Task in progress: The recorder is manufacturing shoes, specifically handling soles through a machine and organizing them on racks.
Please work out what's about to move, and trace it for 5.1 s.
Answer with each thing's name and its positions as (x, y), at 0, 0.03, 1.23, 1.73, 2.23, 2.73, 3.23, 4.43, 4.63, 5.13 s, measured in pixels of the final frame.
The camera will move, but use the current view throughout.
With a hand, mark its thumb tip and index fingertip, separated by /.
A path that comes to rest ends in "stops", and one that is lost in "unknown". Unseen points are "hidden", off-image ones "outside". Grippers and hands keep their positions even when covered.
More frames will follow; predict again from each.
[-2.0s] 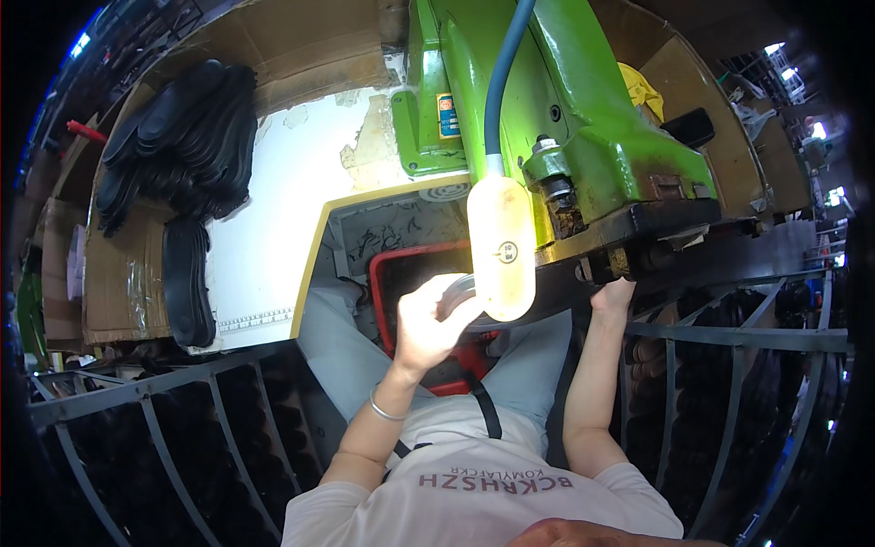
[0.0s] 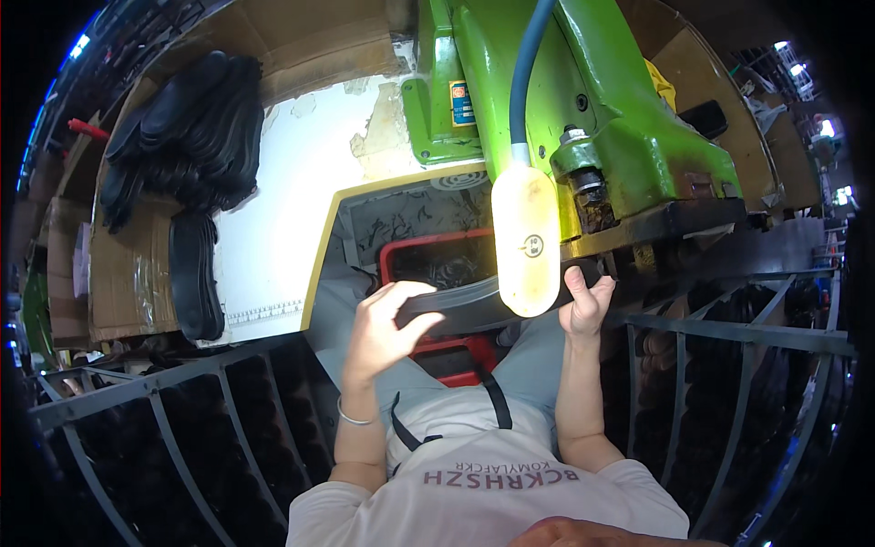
black shoe sole: (489, 304) (489, 302) (535, 325) (503, 323) (529, 315) (492, 323) (524, 310) (469, 313) (548, 290) (472, 328)
left hand: (437, 317)/(429, 296) (449, 313)/(439, 291) (530, 290)/(526, 289) (500, 296)/(494, 293) (519, 306)/(509, 296) (503, 295)/(503, 287) (528, 284)/(518, 270) (413, 330)/(400, 321) (478, 312)/(468, 297) (409, 326)/(401, 319)
right hand: (568, 271)/(584, 240) (570, 269)/(587, 239) (517, 384)/(517, 357) (441, 380)/(437, 358) (510, 379)/(514, 337) (545, 271)/(547, 251) (490, 360)/(491, 323) (537, 277)/(555, 242) (611, 250)/(612, 233) (557, 268)/(558, 249)

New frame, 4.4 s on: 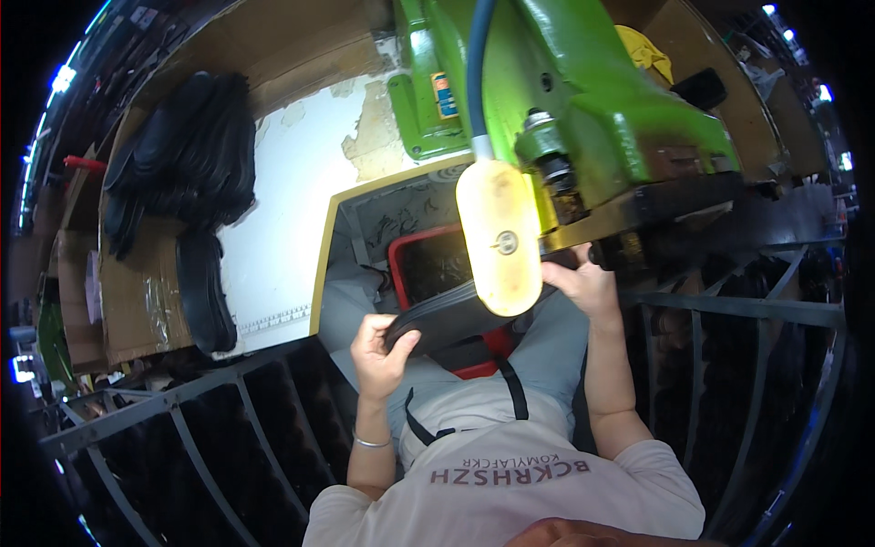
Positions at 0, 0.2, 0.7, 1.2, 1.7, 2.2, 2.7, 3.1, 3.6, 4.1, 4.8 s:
black shoe sole: (472, 309) (551, 280) (475, 324) (520, 309) (663, 151) hidden hidden hidden hidden hidden hidden
black shoe sole: (204, 290) (204, 290) (204, 290) (204, 290) (205, 278) (436, 323) (529, 322) (542, 327) (582, 297) (476, 297) (524, 284)
left hand: (418, 329)/(404, 321) (481, 307)/(469, 293) (413, 325)/(405, 319) (487, 350)/(477, 329) (210, 317)/(188, 330) (394, 361)/(362, 297) (529, 271)/(524, 276) (532, 279)/(528, 268) (514, 285)/(511, 276) (415, 301)/(412, 282) (459, 290)/(454, 267)
right hand: (538, 268)/(554, 230) (614, 235)/(614, 216) (557, 258)/(557, 238) (543, 270)/(557, 263) (661, 180)/(677, 185) (539, 305)/(517, 283) (507, 380)/(507, 356) (531, 390)/(529, 367) (649, 283)/(656, 253) (589, 255)/(591, 224) (615, 232)/(616, 208)

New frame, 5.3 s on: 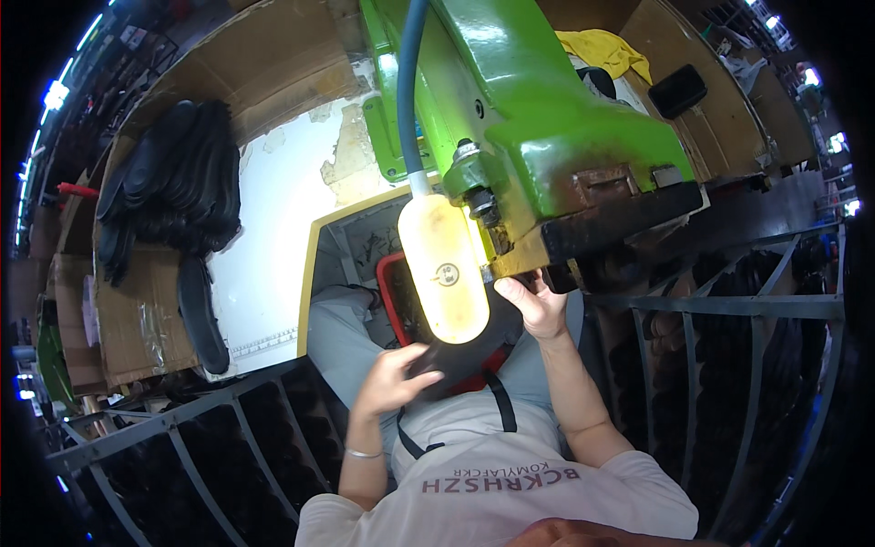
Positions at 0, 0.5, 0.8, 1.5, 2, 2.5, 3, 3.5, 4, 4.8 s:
black shoe sole: (472, 345) (477, 332) (467, 343) (475, 340) (533, 330) (499, 314) (480, 345) (687, 156) (671, 182) (671, 182)
black shoe sole: (200, 313) (200, 313) (200, 313) (200, 313) (200, 313) (200, 313) (200, 313) (201, 296) (312, 346) (521, 345)
left hand: (441, 371)/(437, 350) (477, 310)/(482, 290) (448, 322)/(440, 314) (457, 334)/(445, 323) (491, 296)/(485, 288) (433, 314)/(423, 291) (461, 379)/(449, 371) (217, 332)/(186, 336) (301, 380)/(270, 358) (504, 304)/(498, 301)
right hand: (504, 282)/(512, 251) (527, 285)/(531, 258) (503, 298)/(505, 263) (506, 288)/(510, 259) (549, 384)/(548, 352) (577, 264)/(574, 244) (486, 291)/(493, 253) (698, 217)/(709, 210) (573, 254)/(575, 237) (513, 407)/(509, 362)

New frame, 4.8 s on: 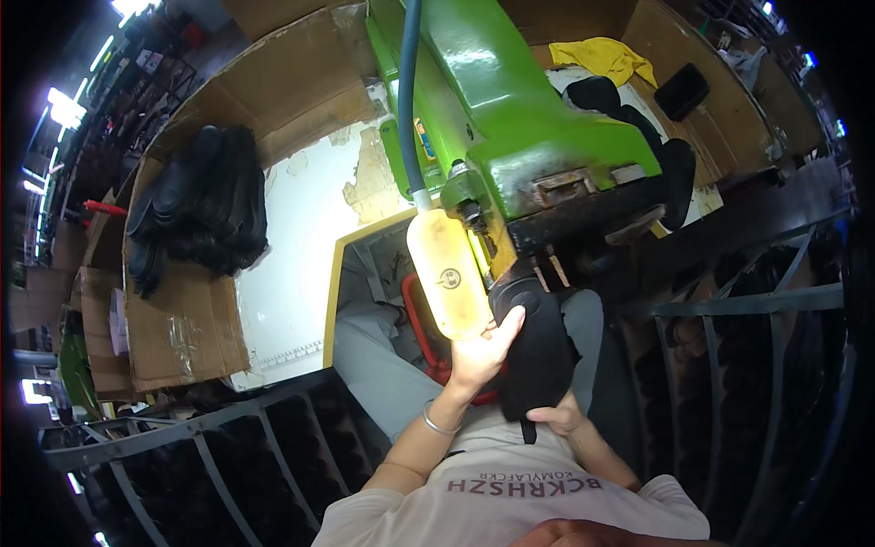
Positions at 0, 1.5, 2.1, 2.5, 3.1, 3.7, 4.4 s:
black shoe sole: (533, 349) (492, 321) (503, 330) (508, 329) (509, 321) (496, 349) (572, 318)
left hand: (519, 312)/(513, 309) (444, 348)/(435, 335) (480, 323)/(505, 303) (509, 311)/(490, 300) (513, 300)/(485, 293) (510, 308)/(500, 301) (520, 321)/(514, 302)
right hand: (532, 414)/(529, 370) (562, 286)/(563, 265) (581, 289)/(566, 276) (580, 276)/(573, 254) (577, 270)/(578, 252) (519, 284)/(536, 250) (642, 317)/(639, 298)

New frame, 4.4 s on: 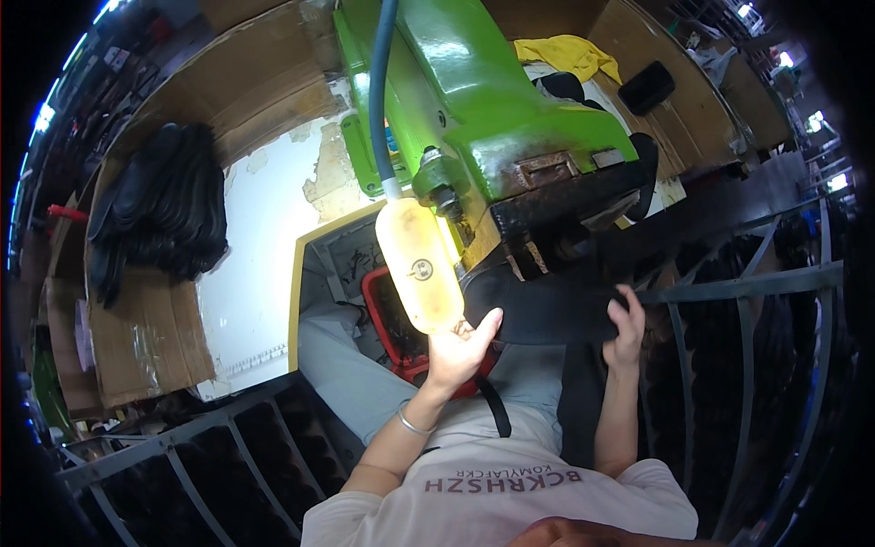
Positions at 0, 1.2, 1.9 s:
black shoe sole: (541, 309) (467, 330) (500, 350)
left hand: (487, 315)/(480, 296) (413, 352)/(397, 329) (467, 305)/(470, 300)
right hand: (609, 306)/(606, 288) (533, 295)/(536, 274) (529, 407)/(517, 398)

